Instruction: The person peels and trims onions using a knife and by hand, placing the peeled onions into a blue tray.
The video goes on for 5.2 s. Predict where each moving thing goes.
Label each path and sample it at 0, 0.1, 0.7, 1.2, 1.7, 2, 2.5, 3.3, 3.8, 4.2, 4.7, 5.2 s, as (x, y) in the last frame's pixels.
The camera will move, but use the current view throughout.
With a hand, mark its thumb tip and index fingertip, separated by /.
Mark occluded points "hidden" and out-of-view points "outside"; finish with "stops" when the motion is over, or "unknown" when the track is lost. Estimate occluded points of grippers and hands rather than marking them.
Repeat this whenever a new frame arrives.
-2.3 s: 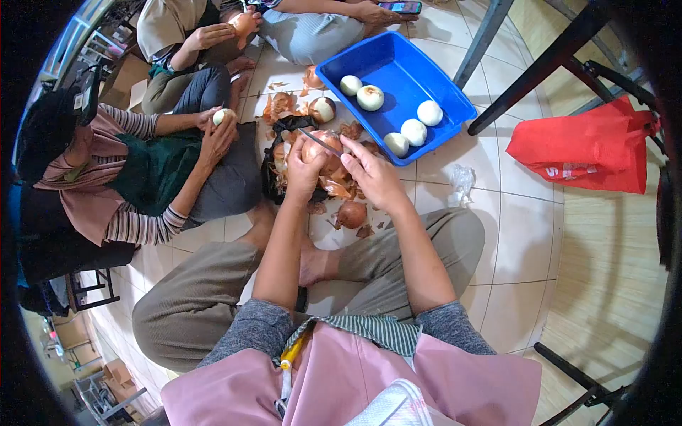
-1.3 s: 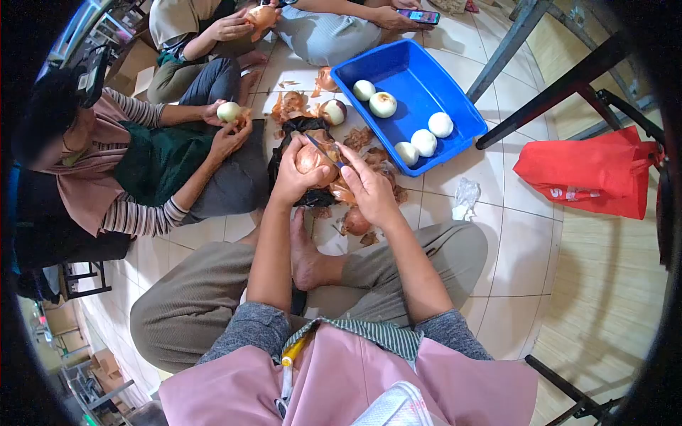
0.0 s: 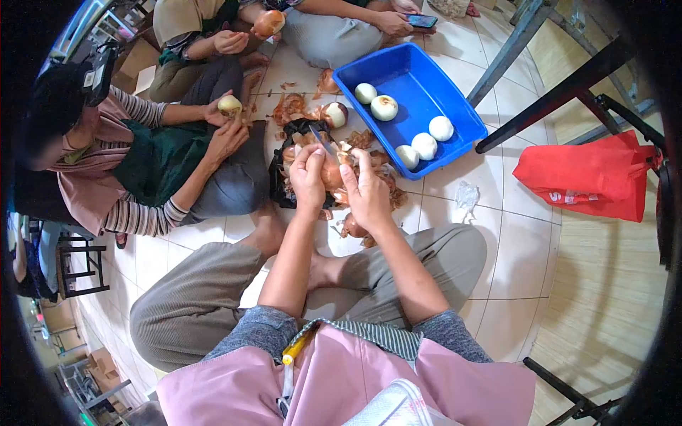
onion: (329, 171) (327, 171) (314, 174) (335, 171) (323, 171) (307, 174) (255, 142) (297, 176) (307, 184) (304, 162) (323, 152) (324, 157)
kitchen knife: (332, 155) (331, 159) (341, 164) (344, 157) (359, 147) (395, 140) (314, 157) (347, 137) (359, 125) (366, 135) (327, 157) (330, 154)
black plastic bag with onion skins: (295, 166) (295, 166) (295, 166) (295, 166) (295, 166) (295, 166) (295, 166) (304, 157) (313, 162) (321, 165) stops
left hand: (317, 151)/(325, 149) (310, 149)/(319, 147) (297, 153)/(319, 150) (324, 147)/(347, 159) (317, 153)/(330, 159) (291, 156)/(315, 158) (230, 142)/(256, 126) (284, 163)/(304, 164) (295, 167)/(310, 174) (286, 150)/(308, 149) (310, 152)/(321, 142) (316, 152)/(315, 144)
right hand: (343, 168)/(352, 148) (346, 169)/(351, 149) (355, 162)/(339, 160) (355, 160)/(347, 156) (365, 149)/(359, 151) (402, 140)/(396, 147) (319, 152)/(312, 162) (341, 148)/(349, 149) (351, 133)/(358, 132) (361, 139)/(367, 142) (332, 169)/(345, 147) (337, 166)/(342, 146)

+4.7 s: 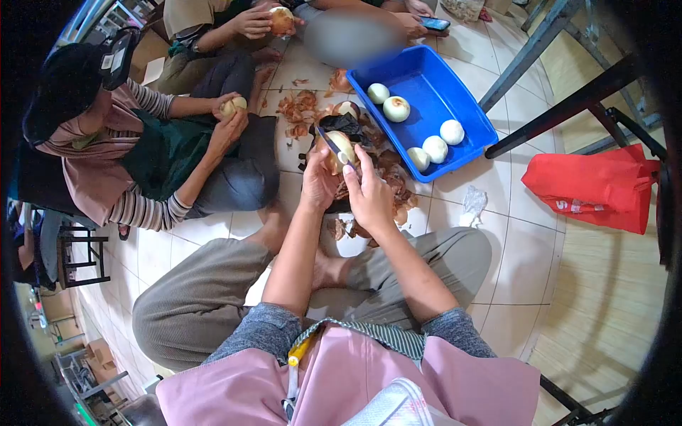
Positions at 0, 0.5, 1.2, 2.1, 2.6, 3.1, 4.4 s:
onion: (337, 151) (337, 156) (334, 156) (337, 167) (333, 165) (332, 168) (332, 157)
left hand: (325, 150)/(336, 140) (330, 151)/(328, 143) (328, 155)/(326, 147) (344, 167)/(334, 152) (338, 164)/(328, 151) (335, 167)/(332, 156) (330, 151)/(334, 150)

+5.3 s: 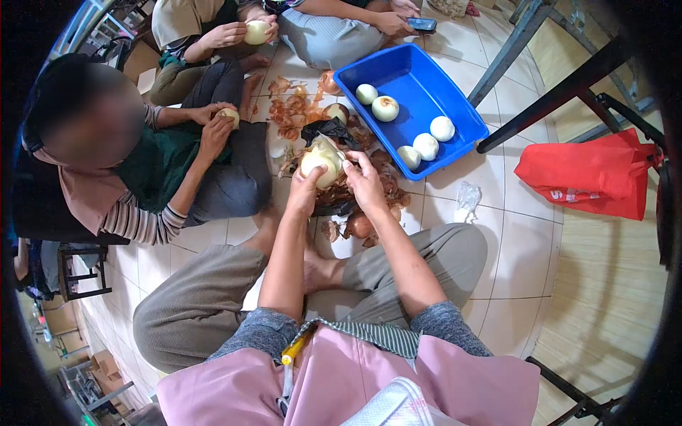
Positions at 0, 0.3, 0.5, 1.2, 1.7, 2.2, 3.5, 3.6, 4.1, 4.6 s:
kitchen knife: (341, 155) (338, 161) (337, 159) (338, 163) (337, 169) (341, 164) (348, 167) (349, 161) (346, 186) (345, 173)
left hand: (324, 165)/(322, 157) (327, 165)/(321, 157) (329, 168)/(320, 156) (327, 171)/(320, 165) (327, 173)/(301, 169) (326, 180)/(310, 174) (321, 166)/(314, 160) (320, 167)/(315, 159) (327, 173)/(324, 166) (330, 173)/(324, 167)
right hand: (344, 163)/(345, 156) (339, 168)/(338, 157) (339, 167)/(342, 156) (341, 169)/(343, 160) (340, 173)/(339, 166) (344, 170)/(342, 163) (346, 171)/(349, 167) (350, 167)/(355, 164) (337, 188)/(349, 183) (345, 182)/(349, 174)

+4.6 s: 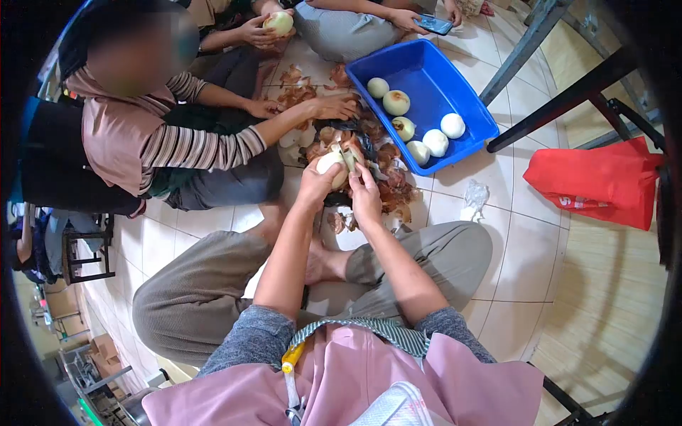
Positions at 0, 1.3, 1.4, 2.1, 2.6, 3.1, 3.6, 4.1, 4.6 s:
onion: (332, 168) (341, 157) (338, 158) (361, 126) (361, 126) (361, 126) (323, 115) (333, 154) (330, 151)
kitchen knife: (353, 165) (358, 157) (355, 158) (365, 157) (384, 142) (386, 140) (383, 155) (383, 158) (378, 163)
left hand: (339, 165)/(333, 159) (324, 147)/(342, 143) (323, 150)/(342, 145) (331, 145)/(322, 146) (371, 122)/(361, 100) (348, 116)/(336, 102) (333, 114)/(322, 98) (347, 150)/(335, 134) (341, 160)/(328, 136)
right hand: (353, 174)/(357, 166) (358, 168)/(357, 159) (361, 164)/(355, 155) (368, 163)/(365, 166) (383, 154)/(382, 159) (382, 148)/(381, 153) (376, 157)/(381, 161) (375, 163)/(382, 160) (368, 169)/(376, 165)

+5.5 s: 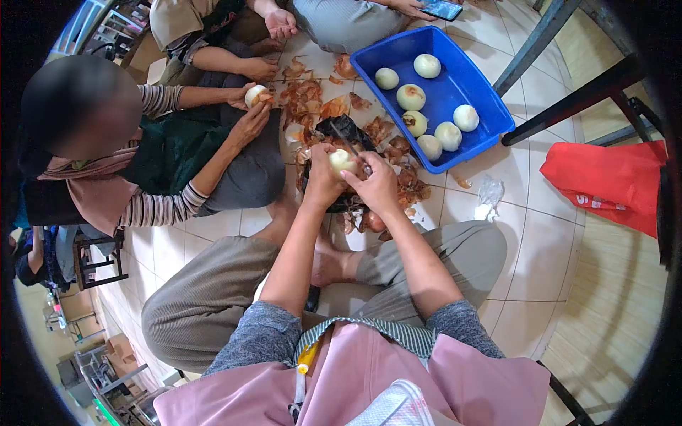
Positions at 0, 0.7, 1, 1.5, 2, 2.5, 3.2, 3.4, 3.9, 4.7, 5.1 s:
onion: (342, 164) (345, 170) (346, 169) (352, 173) (358, 168) (359, 166) (364, 163) (364, 164) (368, 162) (348, 159) (344, 161)
kitchen knife: (352, 149) (363, 156) (364, 160) (360, 147) (371, 149) (384, 151) (392, 154) (393, 154) (398, 156) (377, 152) (358, 155)
left hand: (352, 171)/(335, 148) (359, 177)/(334, 155) (357, 181)/(340, 155) (353, 184)/(345, 162) (351, 183)/(347, 165) (358, 185)/(345, 165) (364, 184)/(355, 165) (363, 189)/(357, 174) (362, 182)/(348, 180) (357, 155)/(357, 153) (347, 144)/(336, 155)
right hand: (344, 173)/(359, 157) (354, 175)/(351, 173) (353, 182)/(355, 157) (346, 187)/(355, 160) (349, 175)/(364, 159) (352, 167)/(358, 158) (361, 159)/(363, 157) (363, 159)/(365, 158) (374, 152)/(371, 152) (350, 171)/(359, 146) (345, 179)/(361, 160)

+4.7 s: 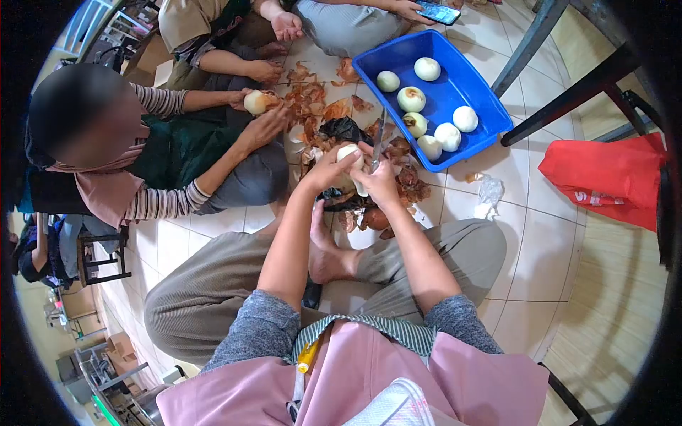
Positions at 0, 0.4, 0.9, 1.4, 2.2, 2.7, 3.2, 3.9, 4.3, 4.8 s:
onion: (350, 159) (345, 161) (345, 163) (345, 160) (337, 167) (346, 176) (338, 163) (343, 168) (432, 191) (459, 175)
kitchen knife: (377, 151) (359, 153) (353, 156) (371, 151) (385, 150) (393, 148) (361, 162) (359, 165) (357, 166) (361, 160)
left hand: (358, 153)/(358, 152) (349, 144)/(338, 155) (346, 144)/(344, 146) (334, 137)/(342, 144) (343, 157)/(340, 157) (354, 185)/(354, 172) (350, 168)/(338, 154) (353, 175)/(343, 156) (344, 163)/(342, 155) (321, 146)/(318, 139)
right hand: (350, 169)/(360, 145) (346, 177)/(362, 159) (353, 173)/(361, 163) (358, 165)/(359, 160) (366, 161)/(366, 158) (372, 158)/(371, 156) (358, 166)/(360, 165) (361, 164)/(357, 163) (360, 161)/(355, 159) (355, 180)/(376, 157)

